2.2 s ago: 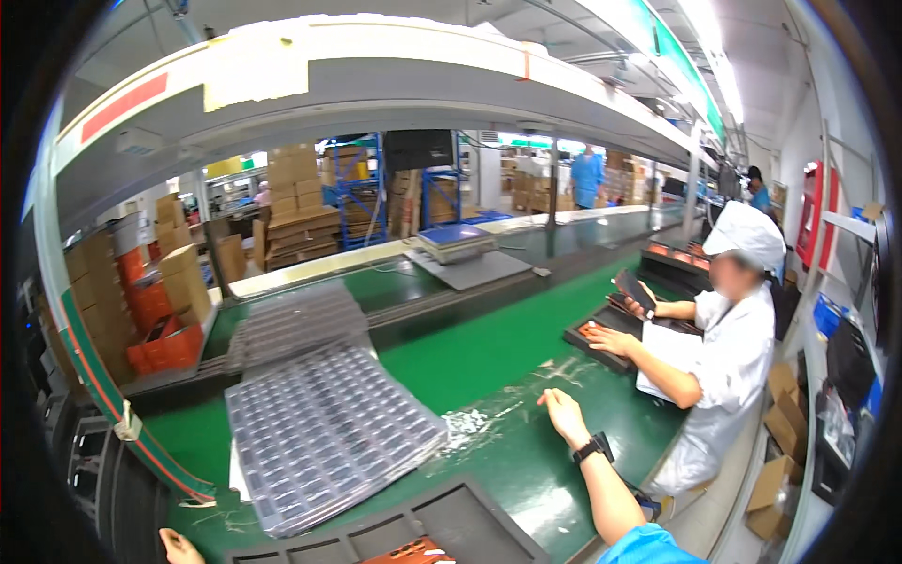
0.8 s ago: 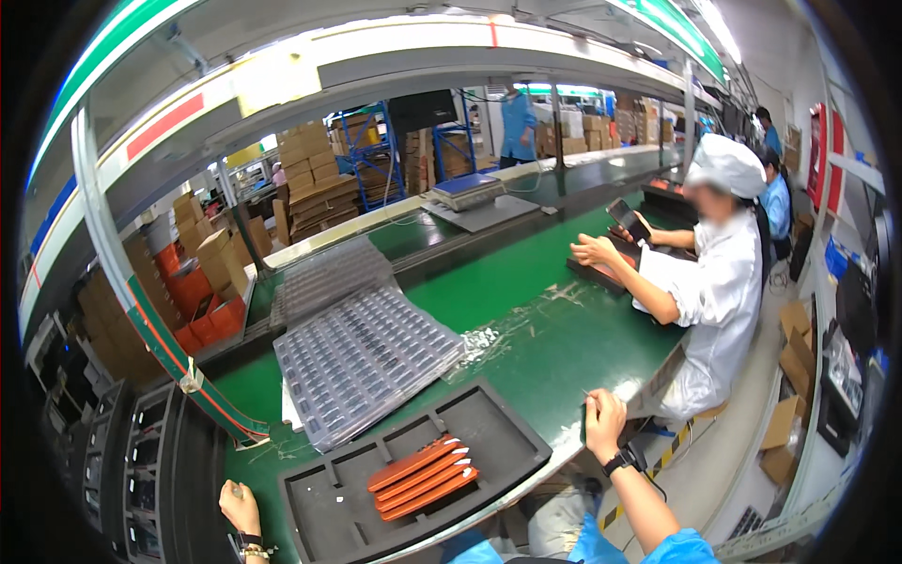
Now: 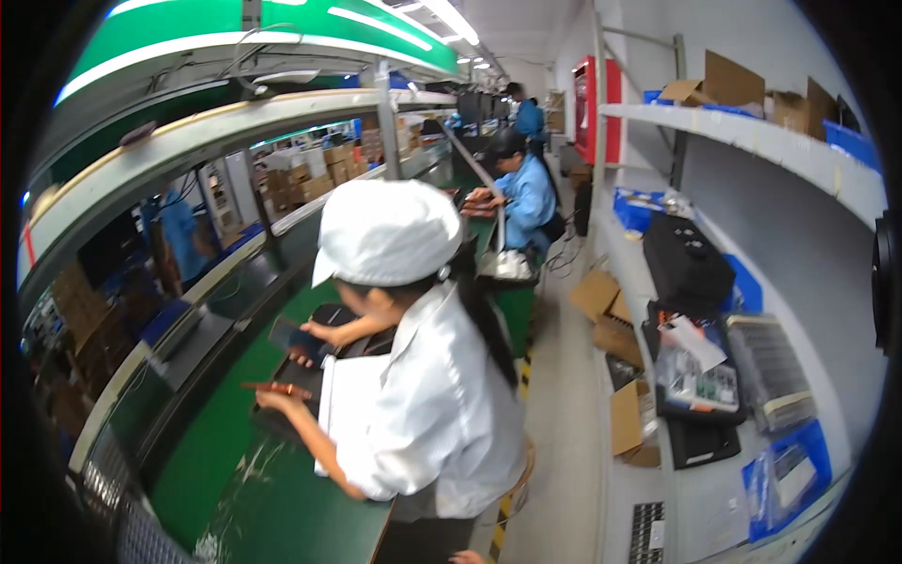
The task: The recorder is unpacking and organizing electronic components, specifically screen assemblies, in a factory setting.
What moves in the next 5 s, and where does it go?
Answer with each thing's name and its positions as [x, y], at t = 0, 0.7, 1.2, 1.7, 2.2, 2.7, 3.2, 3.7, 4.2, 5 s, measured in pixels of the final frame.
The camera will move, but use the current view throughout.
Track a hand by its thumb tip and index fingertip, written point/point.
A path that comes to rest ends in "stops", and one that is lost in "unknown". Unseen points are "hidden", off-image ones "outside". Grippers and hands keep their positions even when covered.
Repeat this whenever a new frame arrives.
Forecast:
crumpled wad of label paper: hidden [594, 374] [571, 282] [545, 232] hidden hidden hidden hidden hidden hidden
left hand: outside [609, 345]/[599, 345] [549, 276]/[555, 270] [542, 231]/[542, 232] [513, 239]/[512, 252] [507, 243]/[511, 248] [482, 215]/[485, 218] [500, 239]/[498, 244] [502, 268]/[500, 273] [491, 243]/[504, 255]
right hand: outside/[448, 561] [611, 458]/[605, 461] [604, 357]/[602, 361] [621, 312]/[619, 314] [604, 250]/[604, 252] [547, 190]/[547, 189] [428, 110]/[427, 114] [411, 130]/[405, 132] [441, 164]/[440, 170] [501, 236]/[497, 257]

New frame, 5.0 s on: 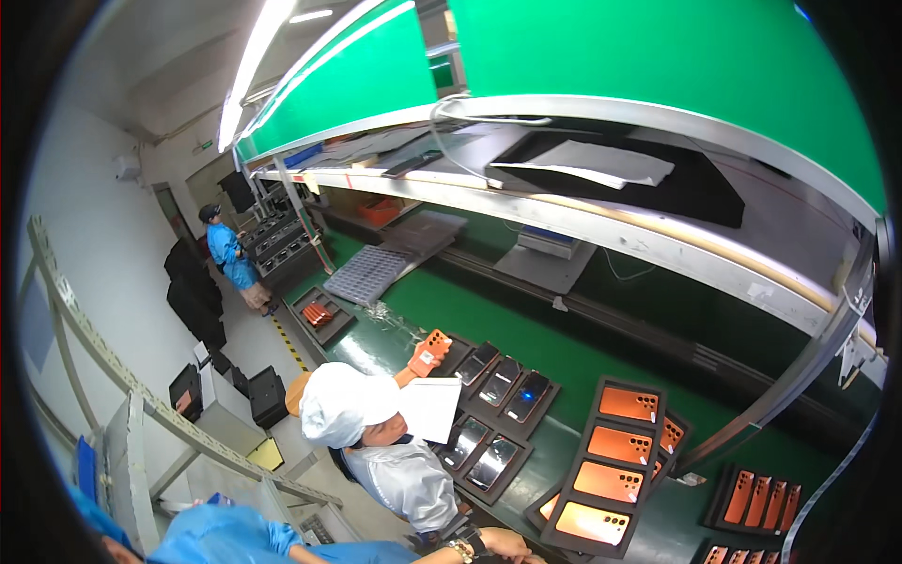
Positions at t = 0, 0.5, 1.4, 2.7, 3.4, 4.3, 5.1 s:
left hand: [533, 552]/[516, 561] [532, 549]/[513, 558] [497, 545]/[487, 554] [364, 523]/[368, 525] [332, 475]/[339, 481] [330, 474]/[336, 477] [298, 439]/[302, 443]
right hand: outside/[526, 555] outside/[521, 554] [497, 546]/[492, 531] [316, 509]/[322, 502] [323, 460]/[334, 455] [311, 464]/[321, 460] [288, 424]/[294, 422]

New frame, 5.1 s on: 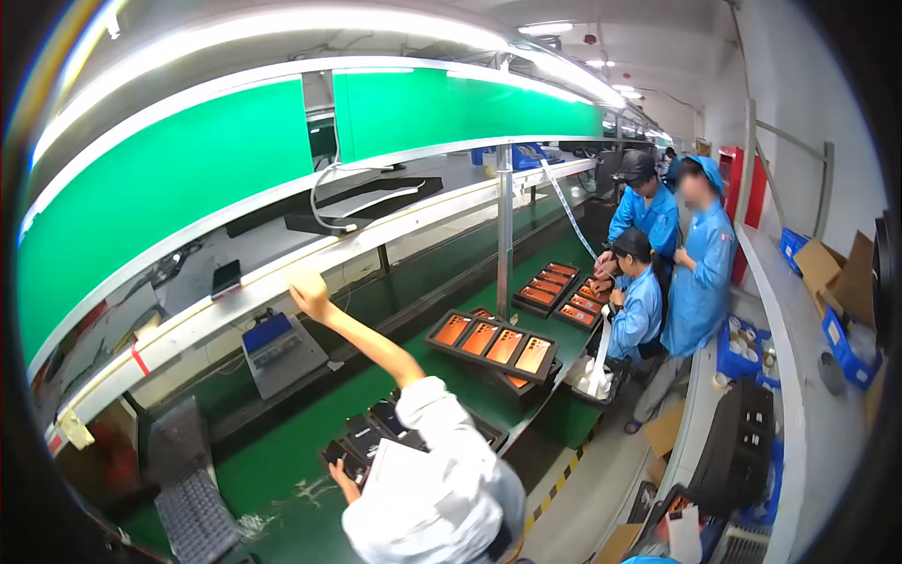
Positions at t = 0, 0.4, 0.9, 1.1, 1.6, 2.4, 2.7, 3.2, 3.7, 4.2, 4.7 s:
right hand: outside outside outside outside outside outside outside outside/[297, 560] outside/[293, 561] outside/[292, 557] [211, 528]/[218, 525]

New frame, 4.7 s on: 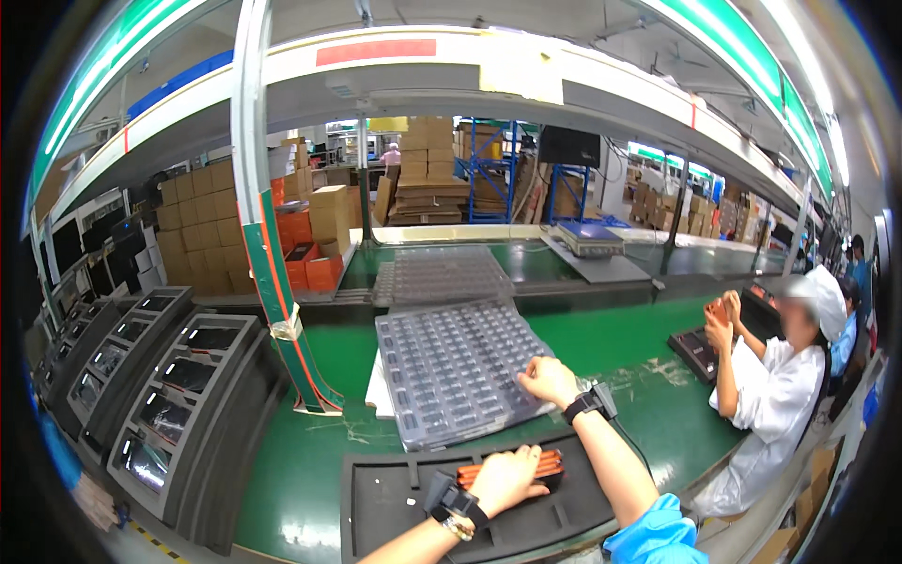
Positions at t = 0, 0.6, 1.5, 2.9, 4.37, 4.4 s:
left hand: [546, 490]/[531, 454] [544, 489]/[532, 452] [546, 489]/[527, 454] [546, 480]/[536, 443] [511, 496]/[498, 461] [509, 497]/[496, 462]
right hand: [521, 379]/[532, 378] [517, 380]/[518, 374] [514, 384]/[506, 379] [549, 446]/[549, 440] [550, 474]/[556, 467] [550, 472]/[555, 466]

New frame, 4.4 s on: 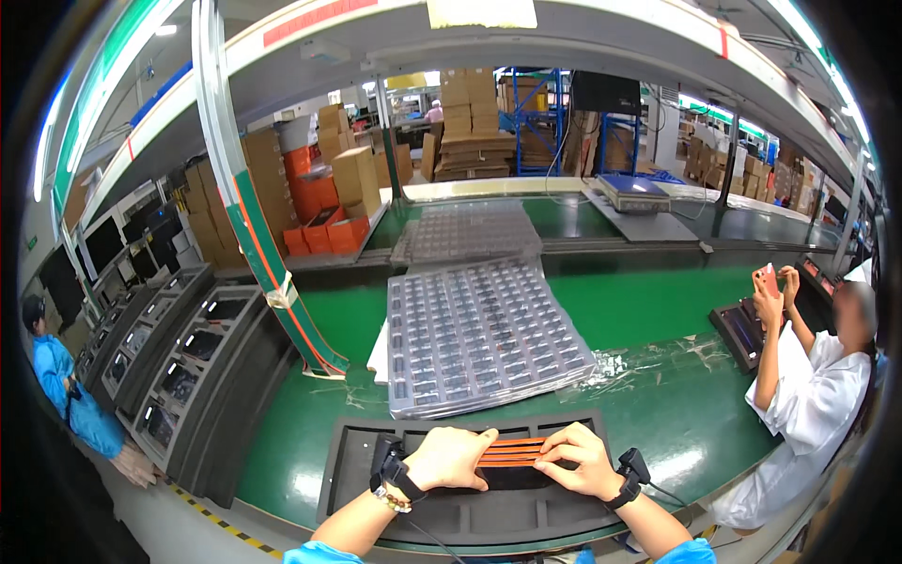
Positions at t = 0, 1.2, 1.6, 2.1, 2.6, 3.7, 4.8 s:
stack of orange phones: [510, 458] [427, 478] [432, 468] [349, 471] [363, 476] [363, 476] [586, 470]
black foam tray: [469, 481] [469, 481] [469, 481] [469, 481] [462, 477] [461, 478] [679, 525]
left hand: [492, 484]/[486, 443] [418, 484]/[414, 480] [424, 468]/[413, 462] [344, 464]/[340, 454] [334, 465]/[309, 435] [180, 469]/[158, 452] [543, 515]/[547, 477]
right hand: [538, 466]/[545, 460] [532, 457]/[526, 456] [507, 460]/[503, 453] [592, 446]/[588, 430] [570, 472]/[587, 426] [587, 488]/[596, 467] outside/[739, 548]

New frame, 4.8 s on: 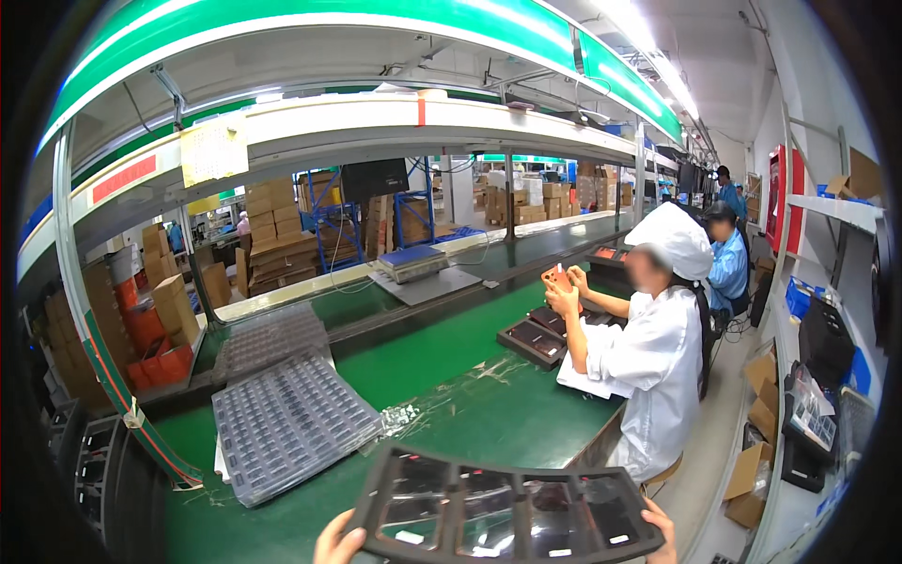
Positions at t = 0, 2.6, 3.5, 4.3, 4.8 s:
stack of orange phones: [414, 501] [445, 377] stops
black foam tray: [514, 512] [497, 419] stops
black foam tray with phones: [96, 472] [228, 521] [320, 536] stops
orange phone with black screen: hidden [138, 498] outside outside [242, 555]
right hand: [648, 515]/[637, 498] [316, 545]/[294, 532] [447, 563]/[443, 508] [430, 458]/[425, 463] [402, 397]/[396, 402]

